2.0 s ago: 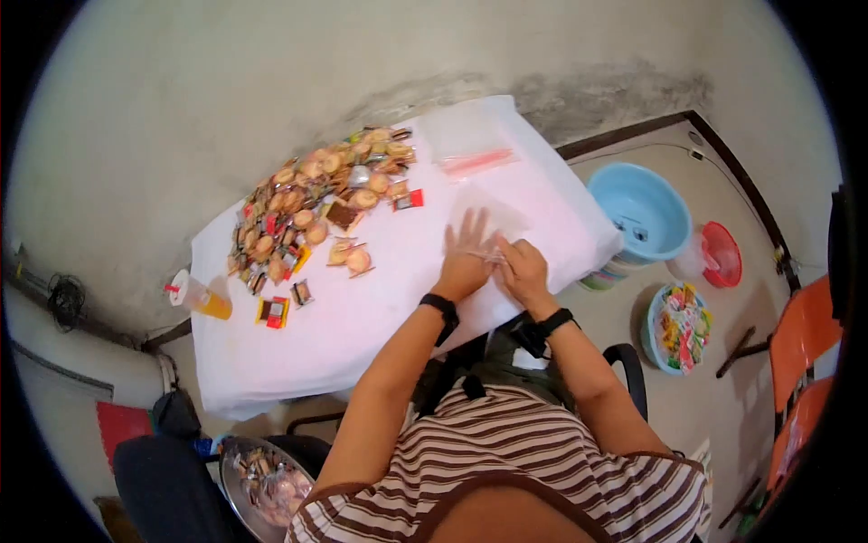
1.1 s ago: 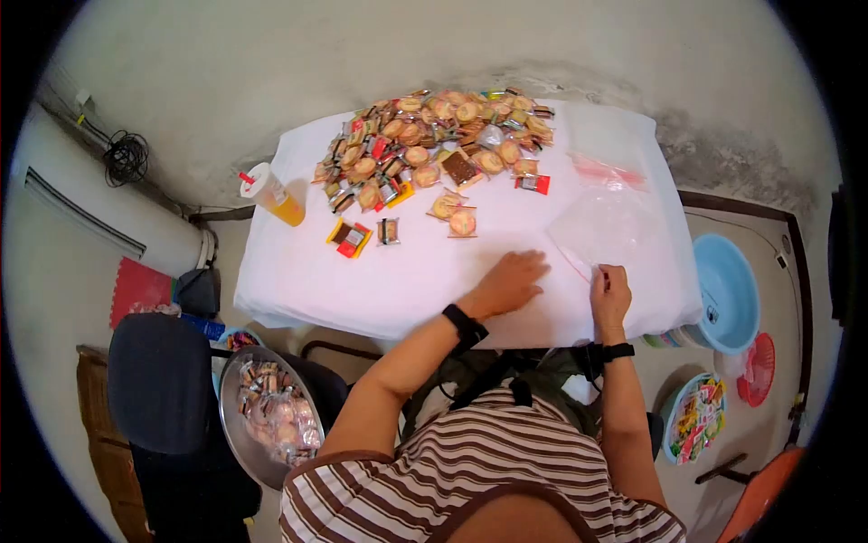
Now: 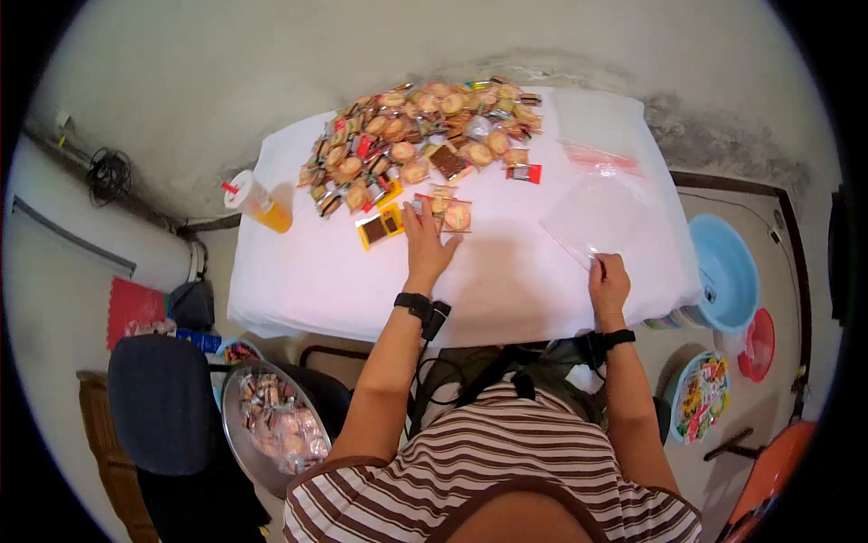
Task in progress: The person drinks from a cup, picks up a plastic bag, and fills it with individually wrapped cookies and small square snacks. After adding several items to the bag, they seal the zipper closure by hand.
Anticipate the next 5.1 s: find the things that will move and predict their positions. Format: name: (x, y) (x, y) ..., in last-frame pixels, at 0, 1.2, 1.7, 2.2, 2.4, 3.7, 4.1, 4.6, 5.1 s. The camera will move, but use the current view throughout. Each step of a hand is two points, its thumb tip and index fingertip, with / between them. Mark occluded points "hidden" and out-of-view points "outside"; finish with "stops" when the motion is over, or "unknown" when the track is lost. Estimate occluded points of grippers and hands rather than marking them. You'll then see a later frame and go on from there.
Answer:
clear zipper bag: (594, 221) (607, 220) (607, 222) (614, 217) (613, 219) (581, 217) (556, 225) (562, 225) (570, 229)
small square wrapped snack: (416, 208) (589, 255) (580, 257) (617, 246) (619, 242) (605, 208) stops
small square wrapped snack: hidden hidden hidden hidden hidden hidden hidden (378, 154) (504, 251)
left hand: (458, 234)/(425, 196) (571, 251)/(571, 240) (575, 259)/(574, 236) (599, 249)/(615, 235) (607, 249)/(615, 233) (570, 255)/(570, 222) (423, 188)/(424, 183) (381, 159)/(381, 152) (494, 253)/(499, 234)
right hand: (597, 258)/(598, 256) (603, 262)/(604, 254) (602, 264)/(605, 257) (598, 265)/(598, 257) (596, 269)/(596, 261) (584, 261)/(585, 257) (566, 265)/(567, 263) stops

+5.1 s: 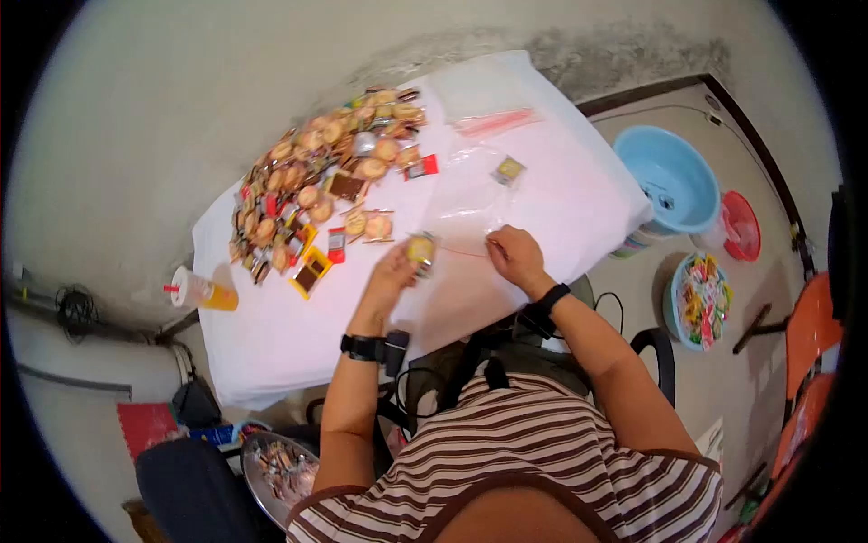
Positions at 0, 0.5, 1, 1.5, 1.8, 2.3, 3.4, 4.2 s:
small square wrapped snack: (420, 251) (473, 216) (486, 201) (484, 160) (486, 153) stops
small square wrapped snack: hidden hidden hidden hidden hidden hidden (243, 250) (463, 234)
left hand: (412, 257)/(413, 236) (473, 230)/(461, 204) (476, 236)/(483, 217) (491, 202)/(480, 168) (492, 206)/(480, 174) (327, 232)/(320, 218) (252, 249)/(245, 247) (450, 233)/(454, 226)

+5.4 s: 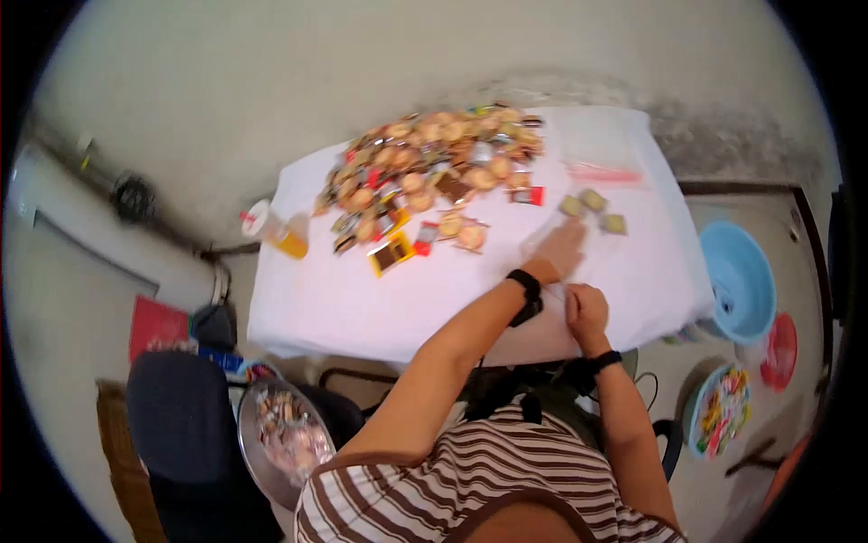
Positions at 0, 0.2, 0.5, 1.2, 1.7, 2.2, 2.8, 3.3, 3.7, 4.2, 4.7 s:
small square wrapped snack: (342, 225) (342, 225) (342, 225) (358, 218) (575, 250) (591, 239) (594, 222) stops
small square wrapped snack: (345, 244) (345, 244) (345, 244) (345, 244) (345, 244) (345, 244) (345, 244) (343, 241) (342, 235) (524, 293) (578, 263)
left hand: (575, 253)/(577, 224) (566, 269)/(570, 244) (389, 234)/(386, 225) (361, 224)/(360, 207) (558, 277)/(578, 257) (569, 272)/(585, 248) (569, 269)/(577, 246) (353, 246)/(353, 232) (330, 240)/(334, 240) (510, 276)/(515, 279) (553, 284)/(563, 270)

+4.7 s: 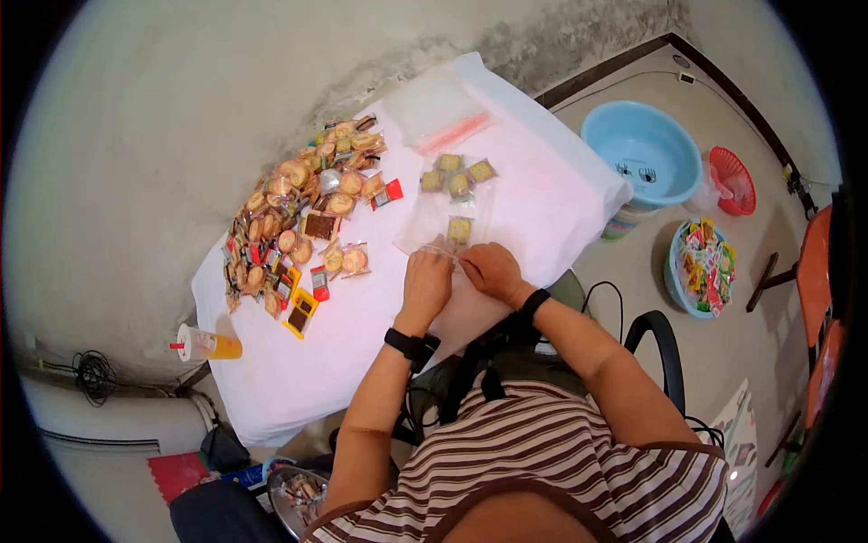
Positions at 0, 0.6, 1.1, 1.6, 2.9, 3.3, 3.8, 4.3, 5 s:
small square wrapped snack: (458, 229) (482, 210) (481, 194) stops
small square wrapped snack: hidden hidden hidden hidden (428, 279) (435, 246) (448, 205) (439, 204) (439, 204)
left hand: (445, 262)/(447, 244) (458, 243)/(472, 217) (471, 225)/(469, 198) (360, 292)/(358, 284) (416, 280)/(413, 267) (437, 270)/(432, 254) (456, 244)/(452, 217) (449, 248)/(433, 226) (276, 291)/(263, 282)

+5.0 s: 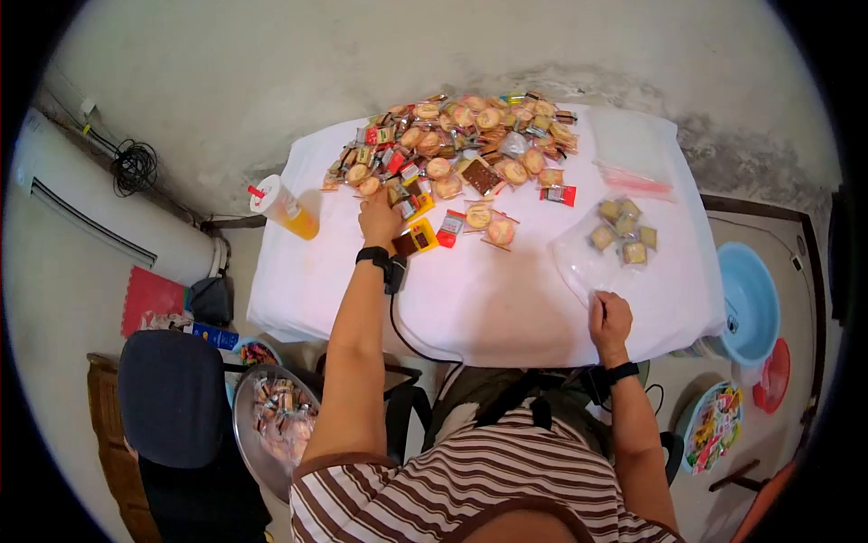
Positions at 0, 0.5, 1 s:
small square wrapped snack: (391, 195) (385, 193) (571, 290)
left hand: (396, 206)/(387, 188) (395, 195)/(388, 190) (568, 283)/(569, 269)

